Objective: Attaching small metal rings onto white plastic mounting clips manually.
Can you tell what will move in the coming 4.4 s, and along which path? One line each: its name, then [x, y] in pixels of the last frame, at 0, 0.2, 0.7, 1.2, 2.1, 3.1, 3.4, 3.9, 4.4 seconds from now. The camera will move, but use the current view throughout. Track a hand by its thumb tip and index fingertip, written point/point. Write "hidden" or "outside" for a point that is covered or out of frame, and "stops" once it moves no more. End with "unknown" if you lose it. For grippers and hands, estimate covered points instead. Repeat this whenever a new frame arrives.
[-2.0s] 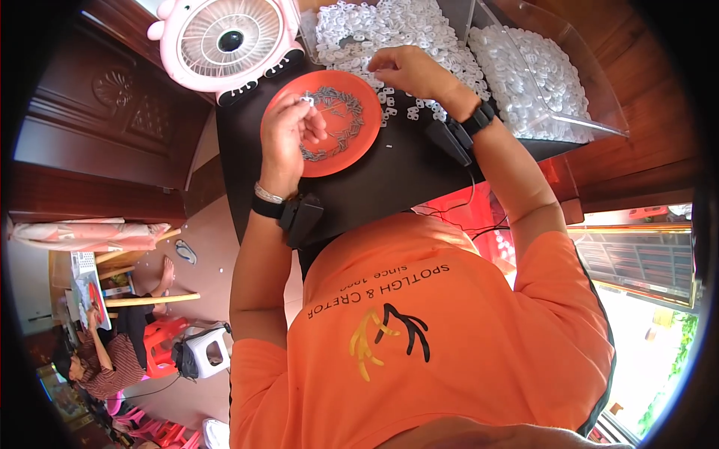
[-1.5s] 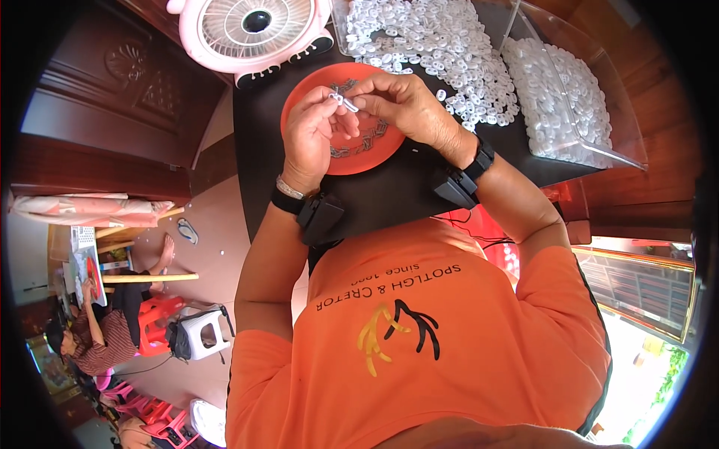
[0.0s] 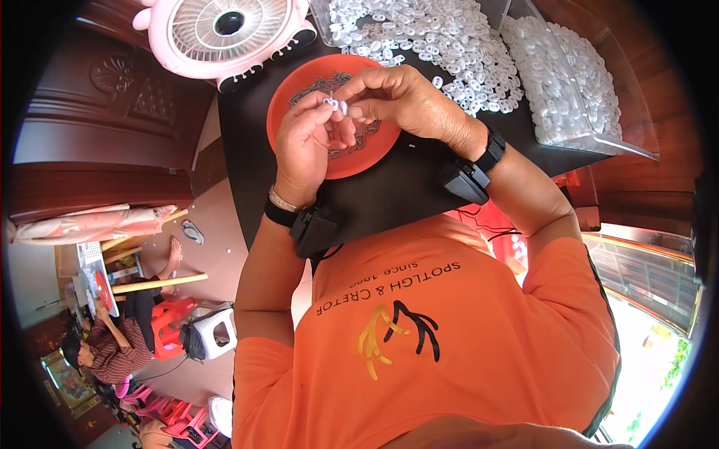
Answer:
white plastic clip: [331, 103] [333, 103] [344, 110] [346, 111] [342, 104] [349, 110] [431, 66] [588, 25] hidden
white plastic clip cover: [343, 107] [344, 104] [349, 93] [350, 95] [345, 101] [351, 108] [433, 64] [589, 24] hidden
left hand: [321, 103]/[335, 116] [324, 105]/[337, 118] [341, 110]/[344, 127] [340, 111]/[345, 127] [334, 106]/[349, 115] [332, 104]/[353, 119] [331, 107]/[353, 114] [323, 101]/[345, 111] [321, 102]/[341, 113]
right hand: [354, 113]/[339, 104] [354, 104]/[346, 100] [357, 89]/[349, 87] [357, 92]/[350, 91] [352, 118]/[345, 102] [347, 121]/[338, 101] [345, 122]/[336, 107] [559, 2]/outside [417, 77]/[415, 69]

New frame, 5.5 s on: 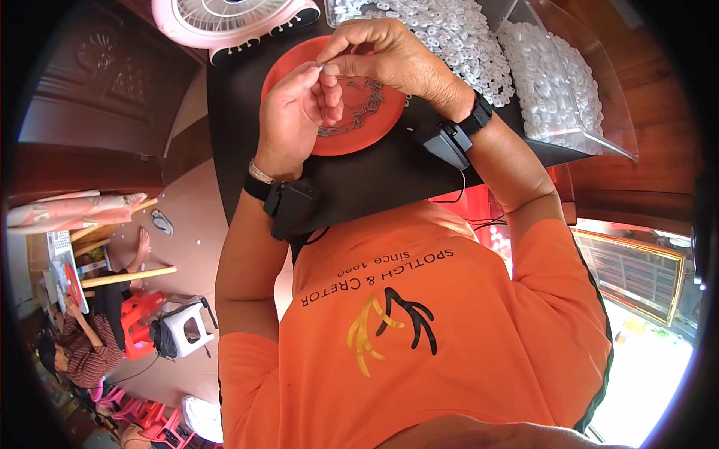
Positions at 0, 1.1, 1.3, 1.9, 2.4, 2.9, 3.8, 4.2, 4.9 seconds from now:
white plastic clip: [319, 68] [311, 67] [315, 66] [327, 74] [332, 76] stops
left hand: [308, 68]/[328, 82] [306, 68]/[317, 74] [311, 69]/[322, 76] [323, 76]/[329, 85] [328, 76]/[339, 90] [329, 82]/[341, 91] unknown
right hand: [329, 68]/[322, 65] [349, 102]/[348, 97] [348, 97]/[348, 92] [335, 53]/[337, 63] [330, 60]/[334, 74] [328, 59]/[334, 77] [327, 64]/[331, 78] [327, 66]/[328, 81] [327, 61]/[336, 80]

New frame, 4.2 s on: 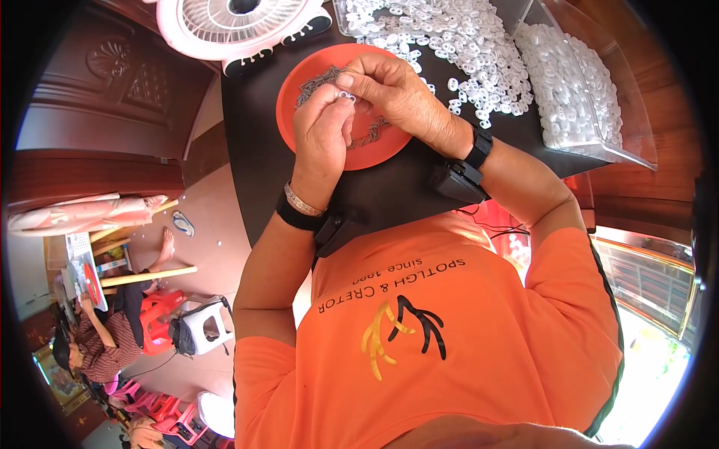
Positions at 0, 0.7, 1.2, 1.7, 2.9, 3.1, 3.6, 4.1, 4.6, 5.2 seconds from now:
white plastic clip: [347, 97] [345, 95] [344, 94] hidden [319, 83] [320, 83] [322, 83] [310, 82] [313, 82] [316, 82]
left hand: [344, 99]/[355, 111] [341, 97]/[349, 112] [341, 97]/[347, 109] [342, 101]/[352, 113] [315, 84]/[324, 97] [317, 84]/[324, 95] [318, 85]/[326, 97] [307, 84]/[316, 93] [309, 84]/[317, 93] [313, 85]/[321, 96]
right hand: [341, 79]/[343, 93] [340, 74]/[350, 93] [342, 78]/[348, 92] [342, 87]/[350, 93] [371, 77]/[371, 68] [376, 106]/[374, 97] [370, 104]/[368, 96] [364, 124]/[360, 118] [365, 65]/[366, 63] [379, 81]/[372, 77]

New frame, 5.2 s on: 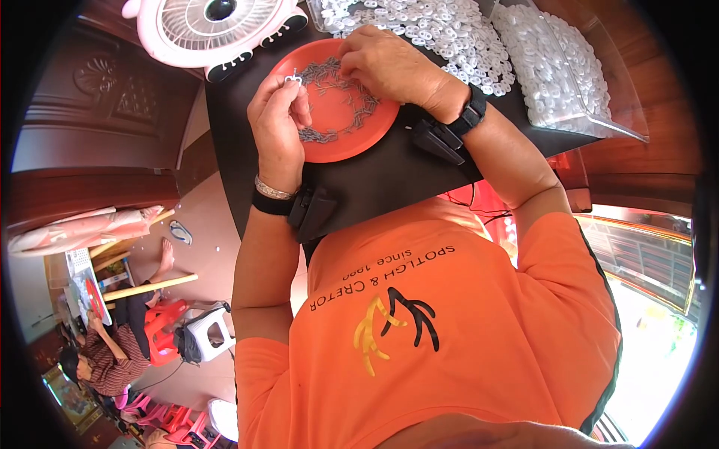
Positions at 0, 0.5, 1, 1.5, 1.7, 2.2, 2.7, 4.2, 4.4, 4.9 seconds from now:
white plastic clip: [293, 80] [298, 81] [295, 80] [297, 82] [300, 83] [314, 84] [304, 78] [316, 88] stops
white plastic clip cover: hidden hidden [432, 70] [432, 70] [430, 66] [357, 56] [313, 78] [318, 70] [316, 71] [313, 80]
left hand: [290, 83]/[299, 93] [295, 83]/[303, 93] [291, 83]/[296, 96] [294, 84]/[301, 95] [295, 85]/[304, 96] [311, 85]/[319, 95] [298, 82]/[312, 91] [311, 90]/[321, 99] [310, 89]/[321, 100] [317, 90]/[323, 99]
right hand: [357, 74]/[350, 70] [352, 62]/[346, 54] [441, 21]/[438, 14] [439, 66]/[432, 56] [431, 71]/[427, 63] [356, 54]/[344, 47] [324, 75]/[321, 73] [328, 66]/[323, 65] [330, 70]/[322, 68] [326, 79]/[318, 74]

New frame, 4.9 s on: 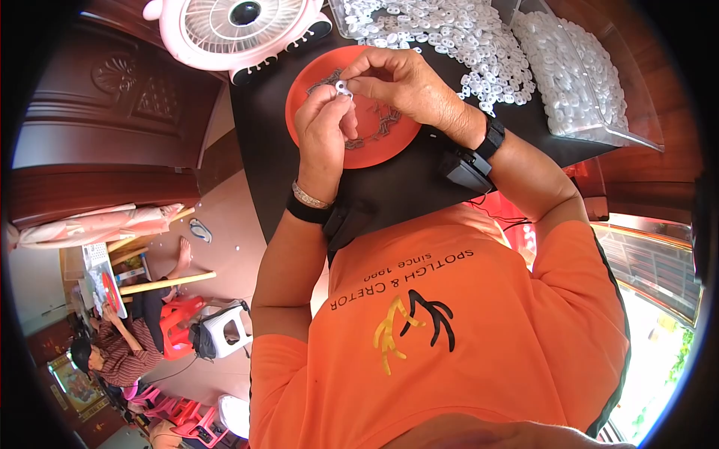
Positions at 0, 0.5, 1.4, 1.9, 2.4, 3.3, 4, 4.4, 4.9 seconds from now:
left hand: [345, 96]/[351, 106] [335, 93]/[348, 99] [337, 92]/[350, 95] [339, 90]/[350, 96] [331, 89]/[349, 97] [334, 92]/[349, 93] stops
right hand: [353, 86]/[345, 80] [349, 103]/[339, 80] [347, 107]/[343, 83] [350, 105]/[342, 84] stops

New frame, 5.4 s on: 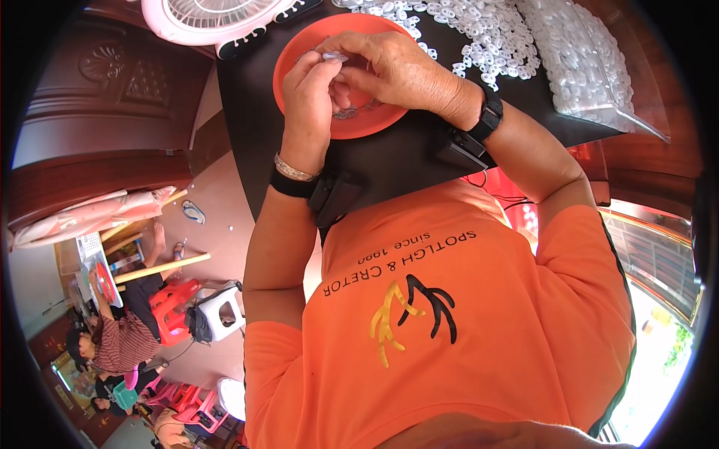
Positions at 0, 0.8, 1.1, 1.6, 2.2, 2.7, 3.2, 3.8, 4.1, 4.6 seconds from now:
white plastic clip: [334, 58] [334, 58] [329, 58] [331, 60] [331, 61] [336, 64] [340, 70] [341, 73] [347, 77] [344, 69]
white plastic clip cover: [335, 56] [335, 56] [331, 56] [333, 58] [333, 59] [339, 60] [340, 64] [341, 68] [347, 74] [345, 66]
left hand: [332, 60]/[344, 63] [332, 60]/[343, 63] [325, 57]/[341, 58] [324, 61]/[339, 60] [322, 62]/[340, 62] [321, 60]/[343, 58] [321, 63]/[345, 61] [317, 65]/[349, 72] [324, 78]/[346, 84] [325, 62]/[348, 81]
right hand: [347, 73]/[330, 51] [347, 74]/[328, 51] [342, 75]/[321, 49] [343, 75]/[319, 50] [342, 75]/[324, 52] [344, 78]/[324, 55] [342, 88]/[330, 63] [342, 92]/[333, 70] [346, 96]/[339, 71] [343, 86]/[349, 73]

